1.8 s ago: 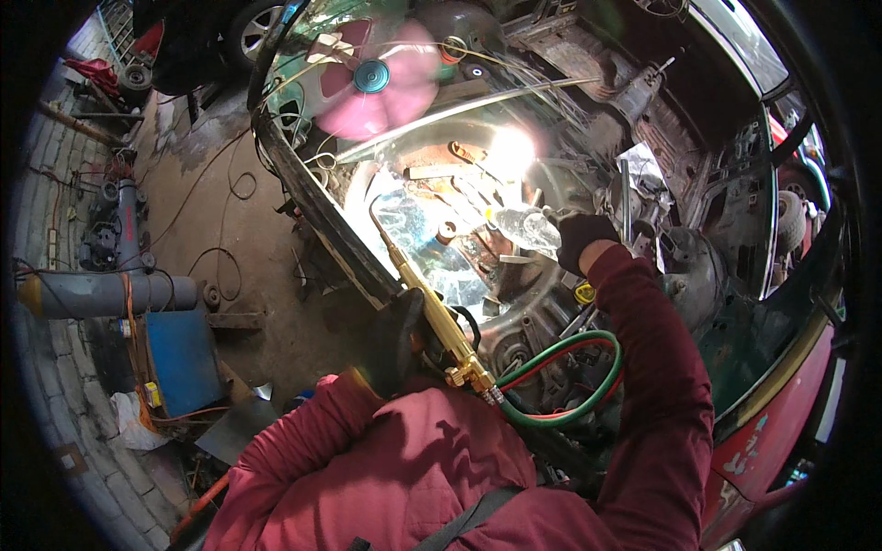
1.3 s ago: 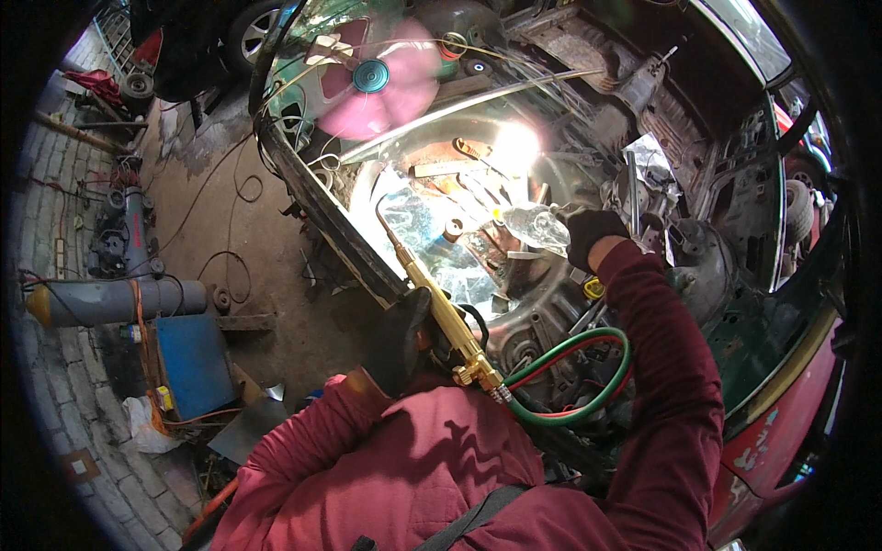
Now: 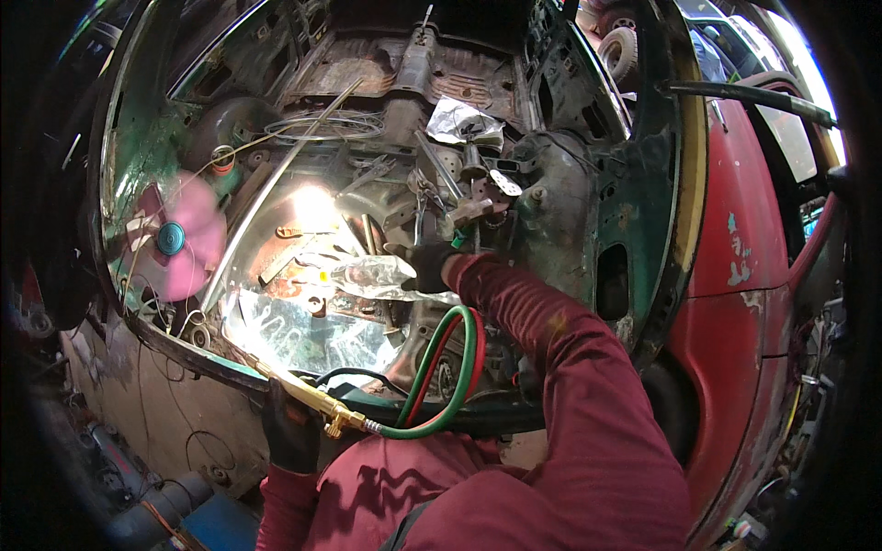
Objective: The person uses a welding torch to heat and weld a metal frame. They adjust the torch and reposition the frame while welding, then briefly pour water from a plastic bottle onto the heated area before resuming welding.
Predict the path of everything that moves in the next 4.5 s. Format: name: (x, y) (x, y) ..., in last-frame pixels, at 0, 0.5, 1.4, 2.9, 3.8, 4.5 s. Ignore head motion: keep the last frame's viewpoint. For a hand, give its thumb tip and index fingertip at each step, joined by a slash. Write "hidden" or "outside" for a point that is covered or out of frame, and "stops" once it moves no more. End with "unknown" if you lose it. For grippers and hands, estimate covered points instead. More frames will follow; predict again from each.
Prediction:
brass welding torch with hoses: (306, 394) (309, 393) (327, 360) (292, 326) (276, 323) (273, 324)
clear plastic bottle with yellow cap: (375, 277) (517, 220) (557, 254) stops
left hand: (300, 393)/(293, 377) (297, 394)/(285, 371) (310, 363)/(326, 360) (142, 317)/(143, 326) (147, 330)/(148, 336) (144, 335)/(142, 344)
right hand: (405, 289)/(390, 247) (501, 238)/(532, 229) (410, 353)/(398, 296) (311, 352)/(304, 326) (279, 340)/(279, 322) (276, 340)/(278, 323)

